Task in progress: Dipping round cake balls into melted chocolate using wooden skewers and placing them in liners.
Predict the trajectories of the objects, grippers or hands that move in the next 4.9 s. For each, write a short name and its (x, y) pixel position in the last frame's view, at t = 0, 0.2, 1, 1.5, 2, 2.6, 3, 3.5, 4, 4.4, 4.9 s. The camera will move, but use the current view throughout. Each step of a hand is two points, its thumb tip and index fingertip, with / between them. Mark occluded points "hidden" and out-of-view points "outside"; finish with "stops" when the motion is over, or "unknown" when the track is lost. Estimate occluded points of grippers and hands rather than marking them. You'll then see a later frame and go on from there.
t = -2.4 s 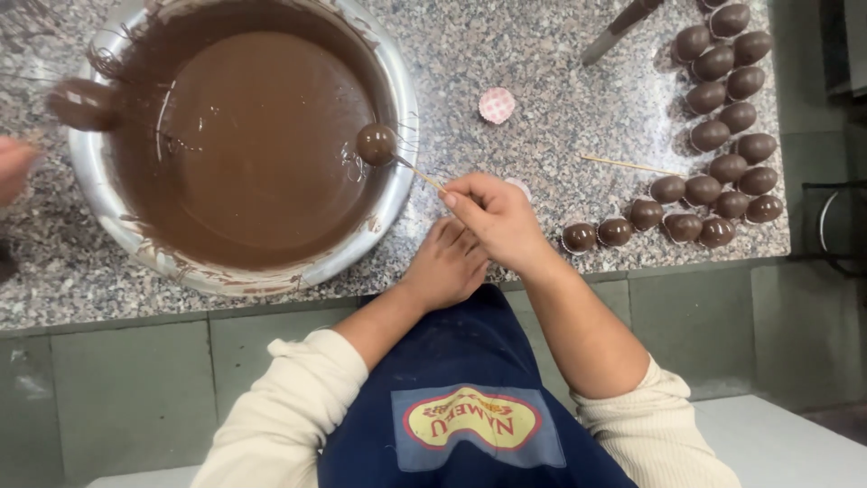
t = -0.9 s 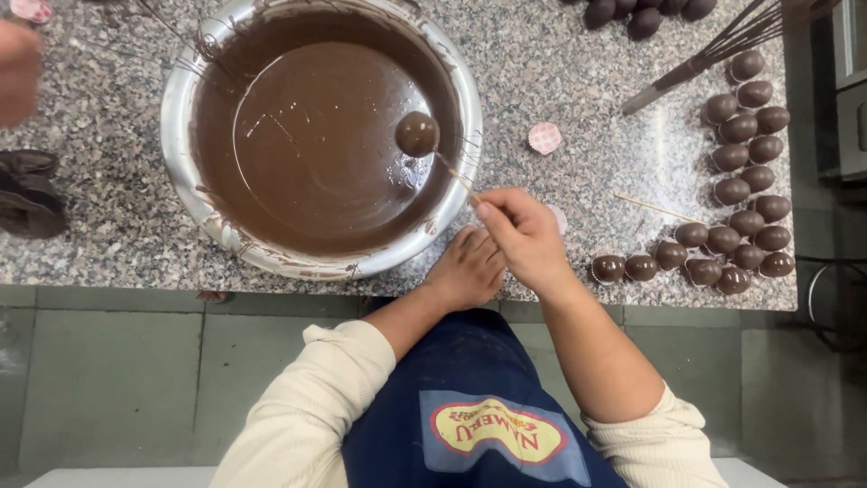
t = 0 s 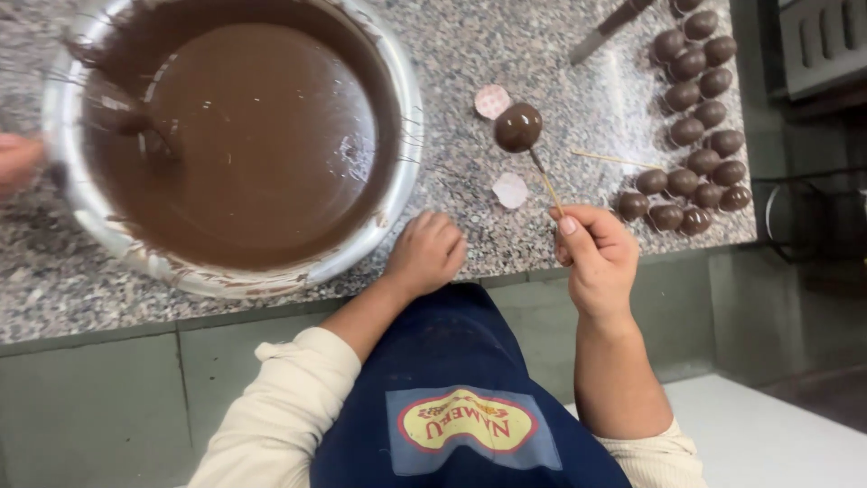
wooden skewer: (547, 182) (544, 206) (516, 227) (513, 228) (511, 228) (501, 245) (503, 247) (501, 252) (504, 256) (547, 273) (625, 136)
round chocolate cake ball: (518, 127) (526, 162) (505, 187) stops
left hand: (463, 243)/(453, 242) (462, 243)/(452, 242) (461, 244)/(452, 243) (462, 244)/(453, 242) (461, 244)/(453, 243) (491, 240)/(496, 212) (491, 242)/(494, 210) (489, 241)/(491, 210) (487, 242)/(490, 211) (482, 246)/(481, 224) (396, 256)/(388, 232)
right hand: (566, 221)/(558, 214) (560, 240)/(554, 234) (523, 252)/(519, 249) (520, 252)/(517, 248) (515, 255)/(512, 250) (512, 280)/(505, 282) (512, 283)/(510, 285) (510, 290)/(509, 291) (512, 297)/(516, 300) (562, 325)/(568, 322) (653, 102)/(667, 96)

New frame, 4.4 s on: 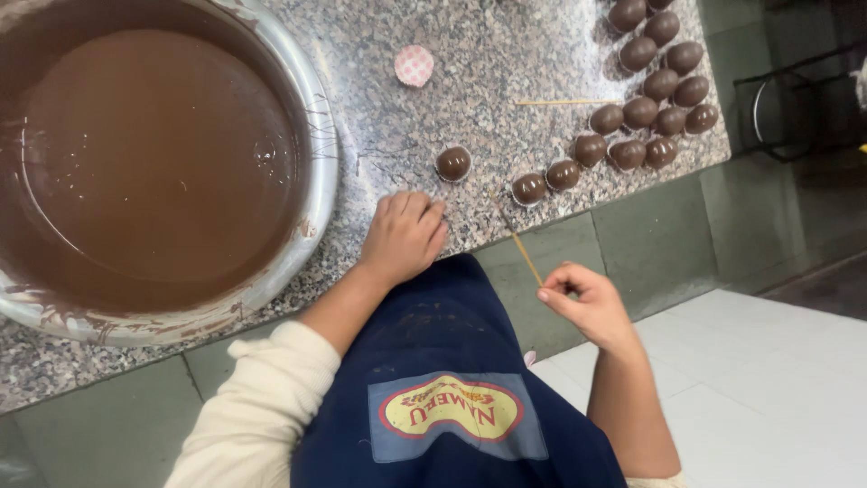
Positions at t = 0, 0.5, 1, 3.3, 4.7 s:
wooden skewer: (519, 244) (562, 90) outside hidden (250, 62)
round chocolate cake ball: hidden outside outside outside (207, 80)
left hand: (445, 227)/(441, 204) (359, 250)/(347, 226) (360, 239)/(346, 221) unknown
right hand: (540, 295)/(546, 291) (586, 47)/(600, 37) outside outside (273, 66)/(278, 57)

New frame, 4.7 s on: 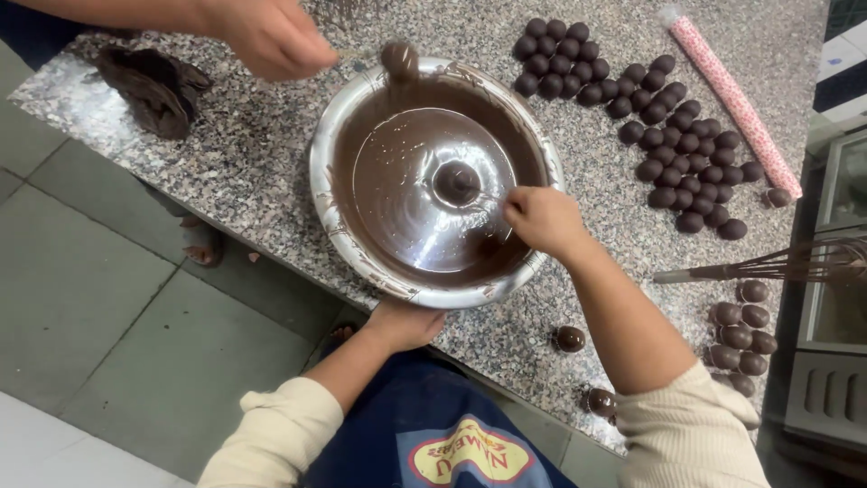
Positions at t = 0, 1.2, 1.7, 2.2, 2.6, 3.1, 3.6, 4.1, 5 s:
wooden skewer: (493, 199) (512, 209) (552, 196) (561, 204) (556, 206) (565, 209) (551, 215) (555, 220) (541, 221)
round chocolate cake ball: (458, 183) (475, 168) (515, 161) (523, 170) (515, 174) (512, 179) (509, 183) (518, 185) (503, 188)
pink patterned paper liner stack: hidden hidden hidden hidden (532, 316) (522, 320) (522, 320) (525, 315) (469, 305)
single pale paper liner: hidden hidden hidden hidden hidden (467, 317) (491, 331) (500, 352) (508, 358)
left hand: (442, 318)/(445, 304) (433, 313)/(433, 305) (524, 319)/(541, 305) (564, 283)/(572, 276) (506, 334)/(514, 325) (445, 334)/(457, 323) (467, 341)/(483, 334) (512, 342)/(509, 319) (475, 381)/(481, 370)
right hand: (504, 212)/(506, 210) (544, 236)/(532, 249) (580, 218)/(569, 235) (590, 228)/(578, 242) (583, 229)/(572, 241) (583, 224)/(574, 242) (578, 241)/(568, 255) (581, 248)/(569, 262) (569, 247)/(558, 261)

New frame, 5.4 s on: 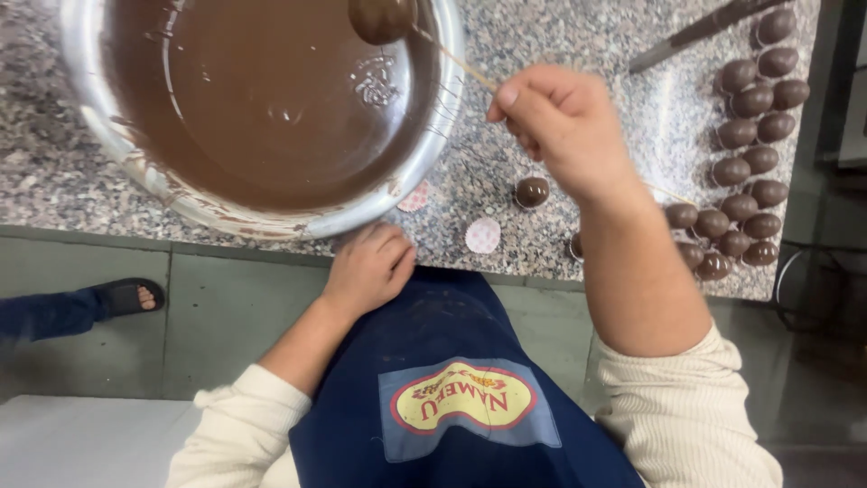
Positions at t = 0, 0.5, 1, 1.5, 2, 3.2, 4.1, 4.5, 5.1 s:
wooden skewer: (455, 58) (454, 75) (440, 67) (434, 68) (444, 59) (442, 47) (449, 42) (446, 43) (451, 48)
round chocolate cake ball: (382, 15) (394, 14) (379, 12) (380, 13) (390, 2) outside outside outside outside
single pale paper liner: (482, 236) (482, 236) (482, 236) (482, 236) (482, 236) (482, 236) (482, 236) (482, 236) (498, 266)
left hand: (413, 254)/(408, 249) (336, 228)/(325, 208) (343, 233)/(331, 210) (343, 233)/(328, 209) (343, 235)/(330, 211) (338, 229)/(326, 211) (337, 226)/(325, 209) (332, 225)/(322, 207) (461, 270)/(492, 260)
right hand: (500, 92)/(494, 117) (486, 118)/(479, 138) (486, 108)/(476, 122) (479, 106)/(470, 119) (482, 96)/(474, 111) (480, 89)/(469, 105) (486, 83)/(474, 100) (489, 84)/(478, 100) (487, 90)/(473, 109)

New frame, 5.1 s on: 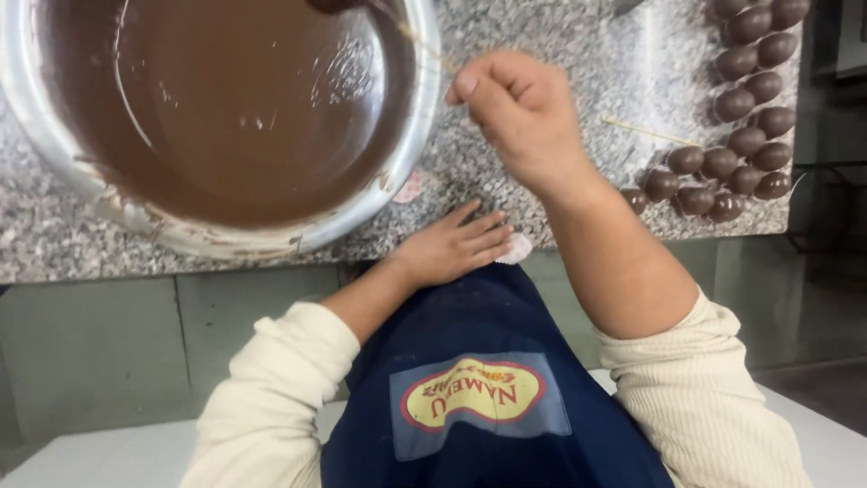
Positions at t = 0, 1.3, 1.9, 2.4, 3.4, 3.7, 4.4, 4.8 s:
wooden skewer: (421, 42) (417, 71) (417, 65) (405, 79) (408, 87) (410, 87) (401, 91) (404, 90)
round chocolate cake ball: (335, 3) (344, 13) (352, 13) (339, 33) (344, 36) (348, 32) (337, 41) (344, 44)
single pale paper liner: (513, 248) (479, 268) (459, 274) (448, 270) (450, 270) (459, 268) (473, 262) (477, 260)
left hand: (479, 257)/(509, 243) (461, 254)/(462, 234) (464, 256)/(453, 240) (456, 254)/(450, 234) (454, 257)/(450, 237) (456, 254)/(453, 234) stops
right hand: (464, 77)/(455, 98) (457, 102)/(446, 119) (461, 102)/(452, 119) (450, 110)/(441, 124) (447, 120)/(439, 134) (448, 119)/(440, 135) (441, 126)/(432, 137) (442, 124)/(433, 135)

